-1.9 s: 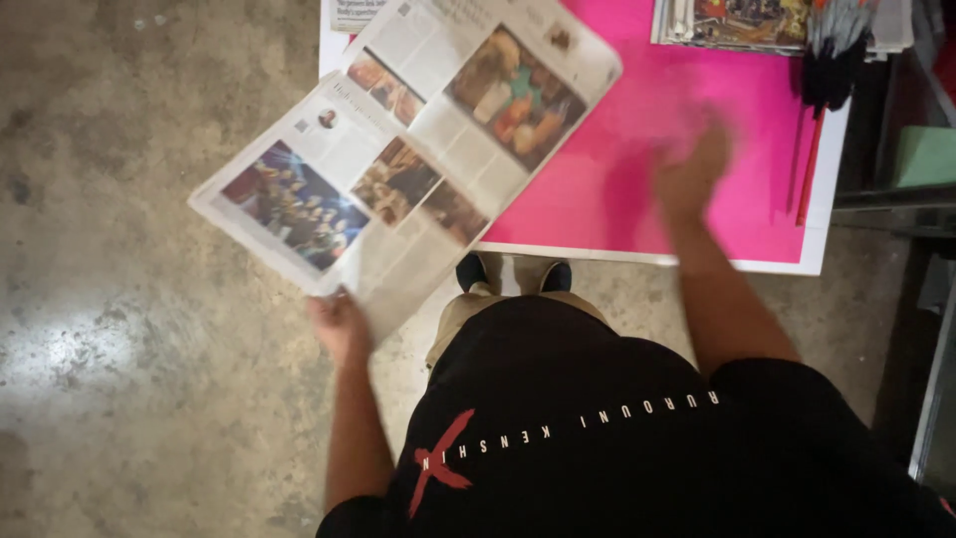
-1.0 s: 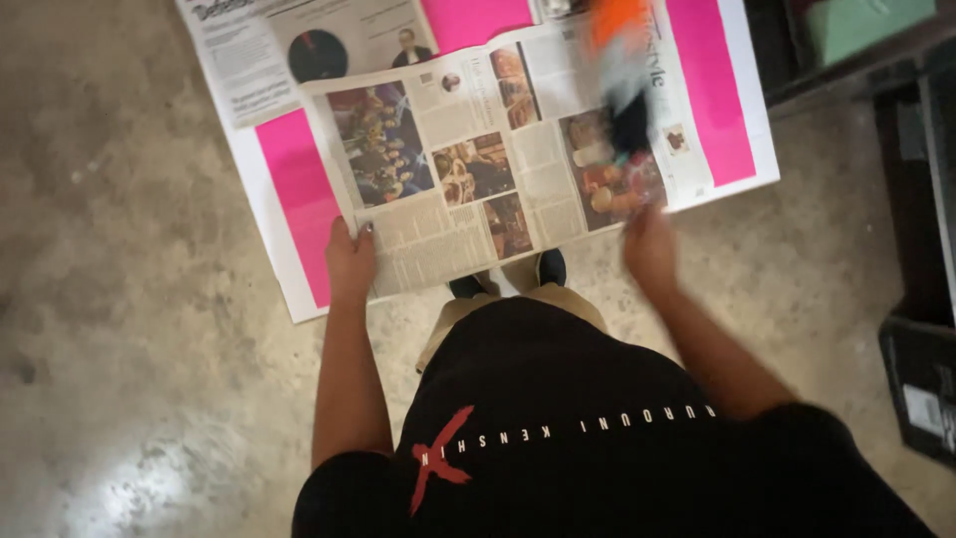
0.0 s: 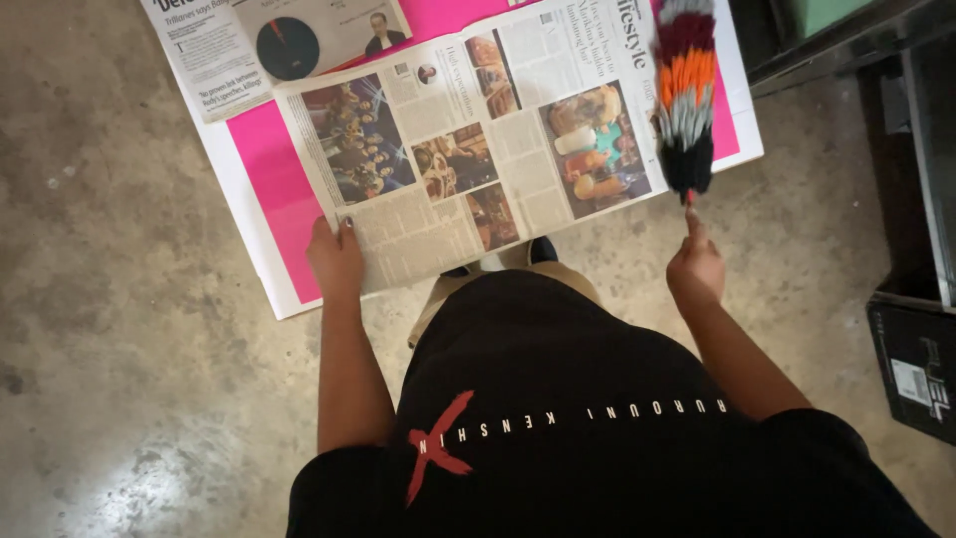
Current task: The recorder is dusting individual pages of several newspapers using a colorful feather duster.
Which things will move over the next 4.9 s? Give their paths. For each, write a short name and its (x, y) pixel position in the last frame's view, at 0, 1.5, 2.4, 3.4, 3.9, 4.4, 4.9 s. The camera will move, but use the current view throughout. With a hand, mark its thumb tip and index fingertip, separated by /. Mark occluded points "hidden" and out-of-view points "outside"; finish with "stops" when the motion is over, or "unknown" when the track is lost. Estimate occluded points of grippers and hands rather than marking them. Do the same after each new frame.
Manila Bulletin newspaper: (481, 139) (461, 135) (461, 135) (470, 135) (460, 134) (483, 106) outside
colorful feather duster: (686, 114) (430, 167) (246, 183) (250, 172) stops
left hand: (345, 223)/(332, 220) (414, 287)/(408, 273) (293, 295)/(283, 294) (435, 265)/(431, 220) (422, 222)/(402, 213) (384, 211)/(379, 196) (340, 200)/(336, 186)
right hand: (686, 248)/(686, 215) (532, 167)/(519, 131) (582, 169)/(600, 134) (542, 215)/(540, 199) (536, 164)/(552, 138) (551, 120)/(546, 95) outside

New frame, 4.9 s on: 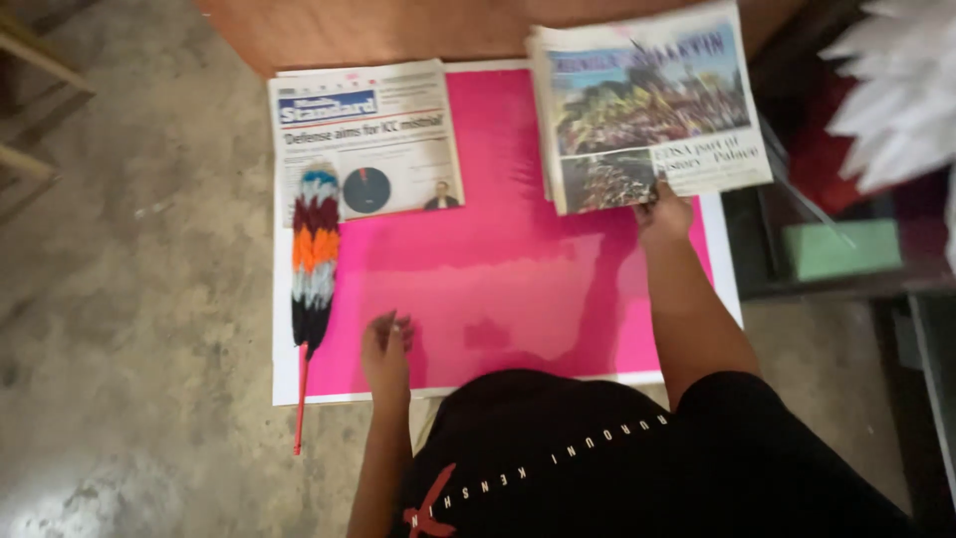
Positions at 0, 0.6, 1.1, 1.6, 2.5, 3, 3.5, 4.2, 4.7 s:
Manila Bulletin newspaper: (651, 108) (597, 108) (597, 108) (597, 108) hidden hidden hidden hidden hidden
colorful feather duster: (312, 284) (312, 284) (275, 303) (180, 320) (544, 268) (621, 263) (519, 282) (609, 281) (445, 259)
Manila Standard newspaper: (367, 140) (367, 140) (337, 134) (396, 239) (508, 275) stops
left hand: (394, 327)/(394, 314) (311, 361)/(266, 373) (300, 413)/(294, 408) (251, 426)/(246, 418) (477, 364)/(477, 352) (421, 359)/(410, 327) (462, 342)/(450, 311) (470, 349)/(452, 309) (490, 344)/(497, 334)
right hand: (661, 178)/(662, 171) (436, 225)/(425, 194) (405, 189)/(405, 187) (483, 290)/(465, 281) (486, 350)/(479, 341) (616, 365)/(609, 352) (574, 381)/(568, 358) (633, 373)/(629, 347) (507, 370)/(497, 334)

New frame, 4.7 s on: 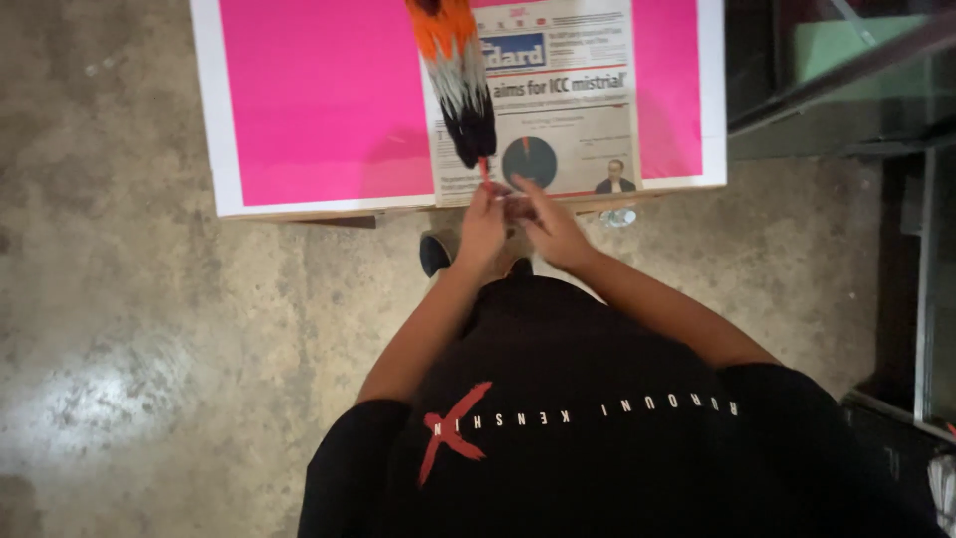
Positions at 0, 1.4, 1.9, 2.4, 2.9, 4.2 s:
colorful feather duster: (459, 78) (259, 109) (259, 109) (259, 109) (290, 84) (548, 110)
Manila Standard newspaper: (535, 102) (523, 120) (501, 119) (528, 129) (480, 106) (480, 106)
left hand: (502, 196)/(509, 186) (338, 210)/(309, 163) (382, 124)/(384, 115) (362, 153)/(324, 127) (339, 223)/(327, 207) (434, 227)/(436, 191)
right hand: (523, 222)/(513, 182) (629, 201)/(614, 192) (762, 98)/(826, 22) (625, 112)/(634, 97) (520, 145)/(515, 137) (585, 226)/(584, 205)

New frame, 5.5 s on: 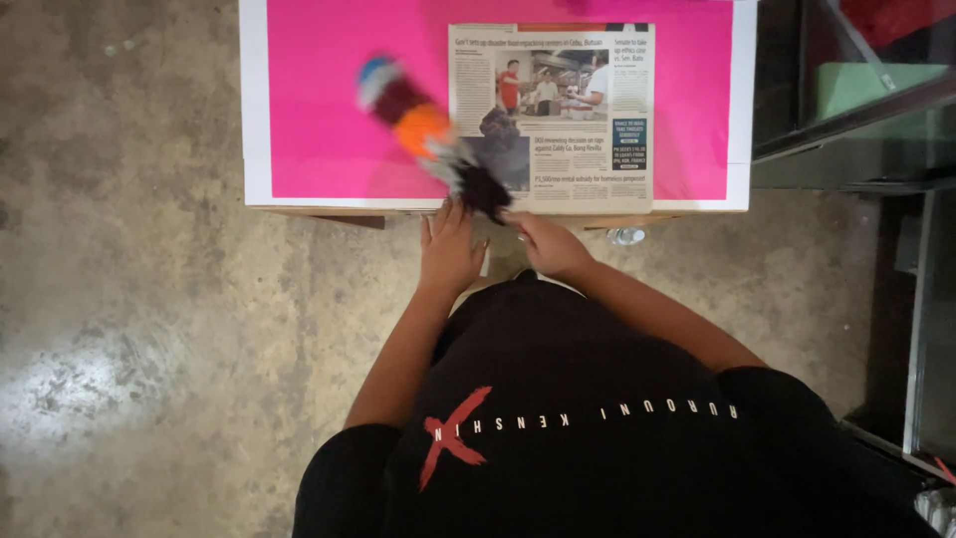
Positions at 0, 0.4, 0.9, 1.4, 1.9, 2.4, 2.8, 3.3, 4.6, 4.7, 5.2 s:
colorful feather duster: (445, 155) (328, 129) (266, 100) stops
Manila Standard newspaper: (551, 120) (551, 120) (551, 120) (551, 120) (535, 131) (531, 134) (546, 141) outside (674, 27) (669, 20) (687, 36)
left hand: (483, 243)/(467, 206) (389, 191)/(390, 190) (305, 169)/(260, 163) (459, 198)/(442, 166) (452, 201)/(435, 175) (433, 194)/(429, 178) (458, 191)/(471, 155) outside (536, 164)/(536, 130) (537, 171)/(530, 141) (570, 113)/(572, 88)
right hand: (527, 238)/(509, 211) (489, 234)/(477, 191) (565, 232)/(567, 185) (568, 242)/(567, 188) (610, 195)/(614, 171) (635, 210)/(629, 228) (638, 189)/(635, 199) unknown

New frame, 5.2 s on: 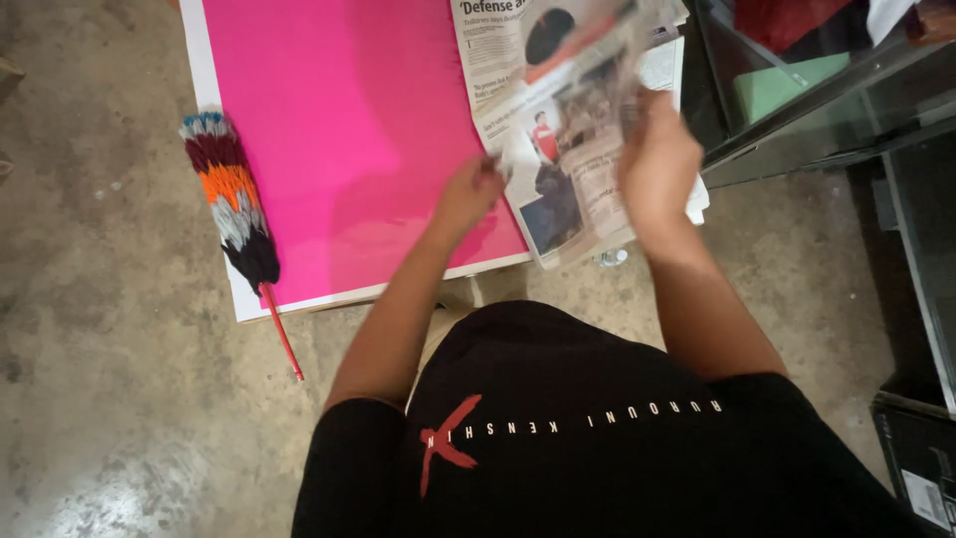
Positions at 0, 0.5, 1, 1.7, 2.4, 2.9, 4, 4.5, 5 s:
colorful feather duster: (239, 221) (239, 221) (239, 221) (239, 221) (446, 204) (425, 213) (388, 97) (431, 75) (566, 178)
Manila Standard newspaper: (575, 105) (503, 132) (492, 130) (487, 119) stops
left hand: (501, 181)/(500, 160) (363, 96)/(350, 105) (319, 173)/(314, 173) (332, 300)/(297, 319) (429, 318)/(427, 315) (406, 330)/(403, 328) (354, 209)/(349, 196) (437, 213)/(433, 200) (523, 257)/(520, 220)
right hand: (648, 119)/(647, 100) (467, 214)/(446, 180) (525, 215)/(522, 177) (501, 232)/(499, 188) (509, 241)/(493, 211) (507, 241)/(495, 211) (513, 246)/(505, 224) (496, 225)/(496, 197) (611, 274)/(613, 257)

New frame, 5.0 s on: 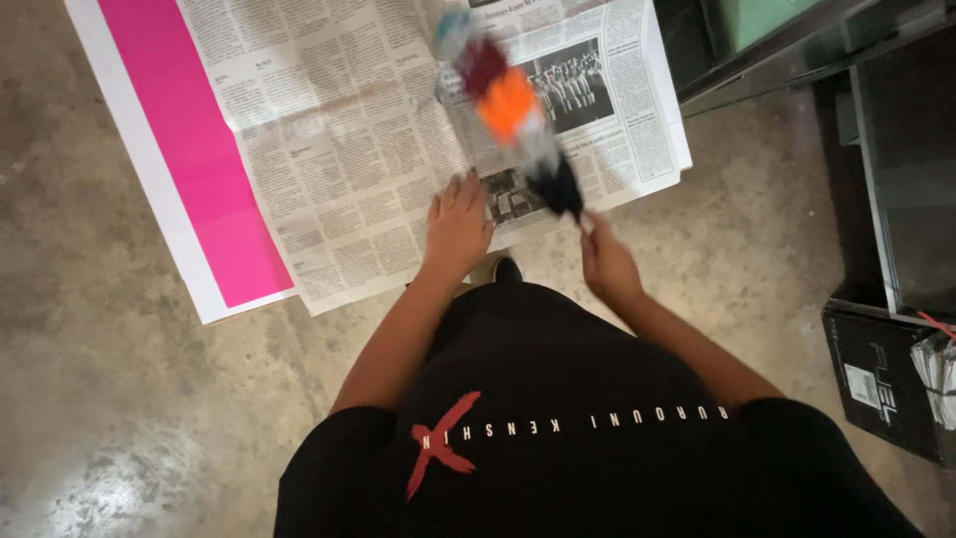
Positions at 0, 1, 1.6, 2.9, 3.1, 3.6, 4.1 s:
colorful feather duster: (529, 142) (678, 105) outside (211, 140) (148, 180) (187, 195) (187, 195)
Manila Standard newspaper: (441, 102) (441, 102) (441, 102) (441, 102) (441, 102) (432, 70) (437, 77)
left hand: (491, 227)/(483, 186) (488, 224)/(482, 181) (485, 223)/(482, 180) (279, 232)/(278, 221) (216, 262)/(210, 260) (376, 214)/(352, 190) (434, 225)/(420, 184)
right hand: (585, 236)/(586, 217) (671, 217)/(675, 198) (586, 49)/(590, 18) (589, 143)/(599, 129) (647, 147)/(676, 134) (672, 144)/(687, 137) (675, 85)/(677, 87)

